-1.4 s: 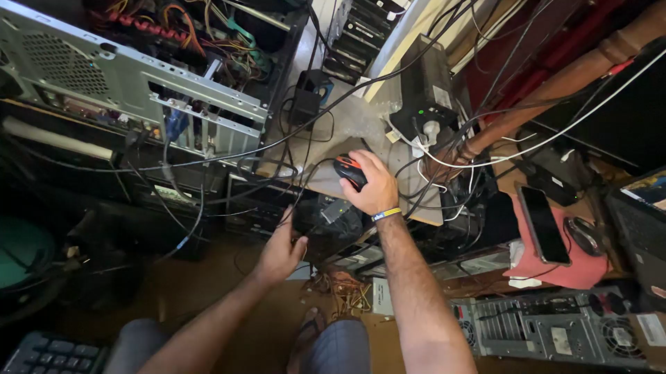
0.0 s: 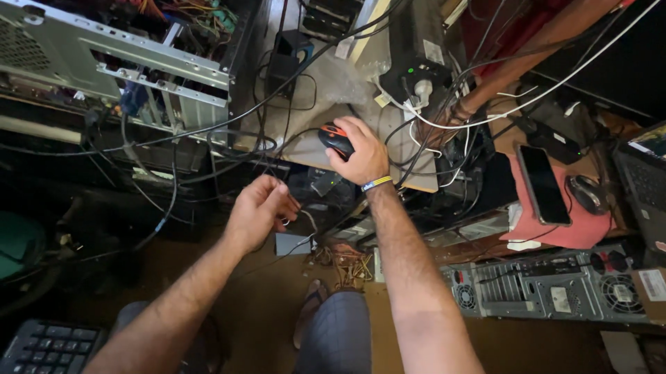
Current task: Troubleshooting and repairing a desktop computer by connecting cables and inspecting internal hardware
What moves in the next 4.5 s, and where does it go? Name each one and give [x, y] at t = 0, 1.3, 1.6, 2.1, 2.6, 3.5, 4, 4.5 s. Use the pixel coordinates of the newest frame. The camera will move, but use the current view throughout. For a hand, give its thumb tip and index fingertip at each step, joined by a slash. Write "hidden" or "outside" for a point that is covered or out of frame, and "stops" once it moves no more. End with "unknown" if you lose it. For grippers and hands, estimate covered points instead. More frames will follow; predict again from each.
short white cable: [304, 214] [291, 211] [291, 211] [291, 211] [291, 211] [291, 211] [291, 211] [271, 214]
thin black cable: [279, 177] [258, 200] [271, 204] [271, 198] [267, 181] [265, 192] [265, 196] [267, 198]
left hand: [285, 187]/[289, 195] [258, 233]/[256, 230] [277, 233]/[268, 237] [271, 215]/[279, 215] [262, 193]/[270, 196] [255, 212]/[261, 217] [268, 231]/[267, 224] [272, 250]/[281, 247]
right hand: [327, 151]/[333, 119] [343, 198]/[338, 193] [347, 198]/[342, 193] [344, 192]/[341, 186] [340, 216]/[347, 202] [333, 202]/[329, 200] [332, 206]/[340, 204] [291, 235]/[295, 236]

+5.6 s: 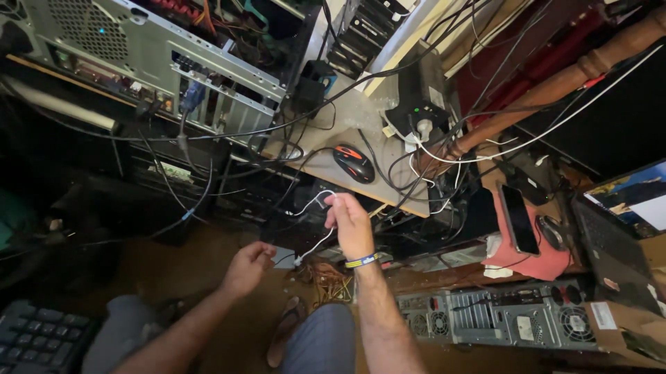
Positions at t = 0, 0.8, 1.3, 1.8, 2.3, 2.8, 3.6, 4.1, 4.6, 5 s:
short white cable: [327, 193] [325, 219] [330, 204] [339, 195] [370, 181] [426, 194] [361, 236] [346, 241] [328, 248] [310, 254]
thin black cable: [279, 208] [286, 197] [286, 197] [285, 195] [285, 194] [284, 190] [283, 187] [284, 184] [290, 191] [287, 181]
left hand: [269, 252]/[276, 251] [281, 217]/[283, 209] [284, 227]/[286, 218] [286, 229]/[290, 219] [287, 220]/[295, 209] [289, 218]/[297, 213] [293, 205]/[293, 210] [296, 201]/[297, 203] [292, 206]/[285, 199] [282, 202]/[279, 180]
right hand: [339, 199]/[326, 202] [345, 224]/[335, 218] [336, 214]/[327, 205] [346, 196]/[339, 190] [383, 181]/[383, 177] [441, 202]/[435, 201] [377, 239]/[375, 241] [295, 225]/[298, 214] [302, 200]/[306, 203] [293, 197]/[293, 193]

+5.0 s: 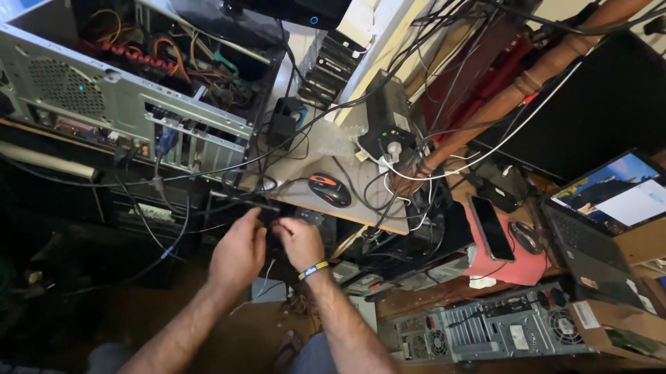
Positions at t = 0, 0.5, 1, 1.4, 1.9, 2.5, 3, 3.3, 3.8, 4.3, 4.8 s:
short white cable: [268, 272] [269, 273] [272, 258] [288, 224] [341, 183] [304, 189] [296, 169] [300, 111] [341, 63] outside outside
thin black cable: [266, 211] [276, 200] [309, 164] [319, 166] [321, 145] [327, 112] [338, 102] [357, 92] hidden hidden hidden
left hand: [261, 231]/[258, 210] [277, 208]/[271, 206] [311, 180]/[306, 177] [357, 123]/[347, 126] [320, 115]/[320, 111] [321, 116]/[321, 117] [328, 86]/[322, 88] outside outside outside outside
right hand: [273, 225]/[273, 222] [270, 221]/[266, 212] [291, 207]/[296, 191] [286, 186]/[291, 194] [400, 125]/[372, 133] [334, 123]/[327, 125] [311, 116]/[309, 114] [331, 124]/[330, 111] outside outside outside

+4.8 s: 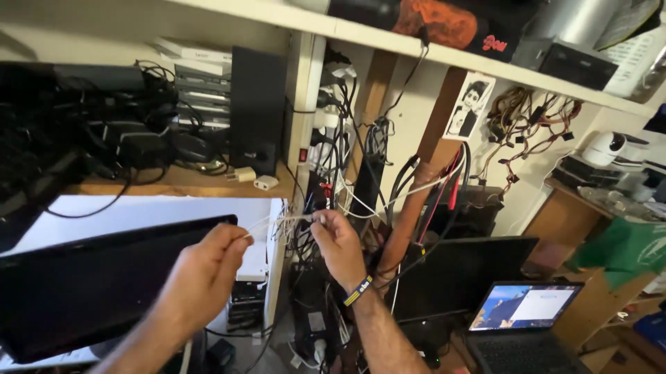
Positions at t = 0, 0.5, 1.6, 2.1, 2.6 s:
short white cable: [273, 220] [284, 213] stops
left hand: [242, 244]/[250, 246] [251, 228]/[254, 232] [254, 217]/[254, 219] [267, 225]/[263, 219] [274, 209]/[271, 214]
right hand: [314, 225]/[312, 218] [321, 207]/[308, 220] [309, 205]/[302, 207] [304, 211]/[303, 200] [299, 200]/[300, 199]

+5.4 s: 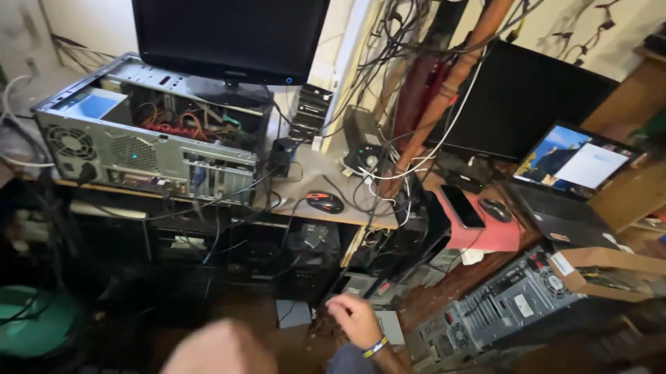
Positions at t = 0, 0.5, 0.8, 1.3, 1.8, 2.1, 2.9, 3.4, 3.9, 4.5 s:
left hand: [263, 360]/outside [173, 165]/[157, 186] [166, 100]/[159, 117] [174, 88]/[165, 114] [179, 101]/[165, 115] [176, 105]/[166, 115] [172, 112]/[173, 116] stops
right hand: [333, 304]/[327, 306] [326, 223]/[327, 209] [311, 207]/[307, 188] [313, 209]/[307, 194] [316, 205]/[313, 188] [312, 207]/[314, 184] [315, 207]/[318, 185] stops

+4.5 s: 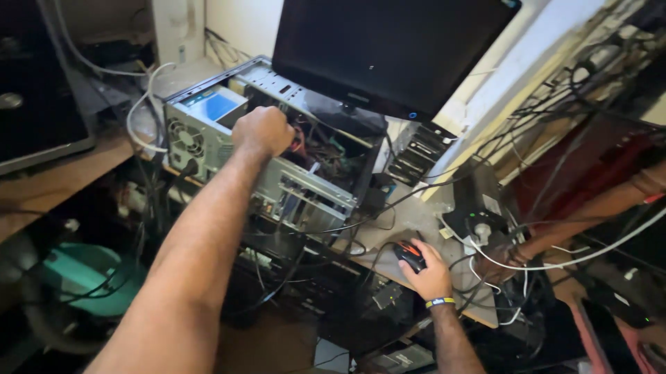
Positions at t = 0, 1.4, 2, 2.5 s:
left hand: [286, 126]/[281, 128] [287, 128]/[287, 132] [287, 126]/[288, 129] [296, 109]/[283, 117]

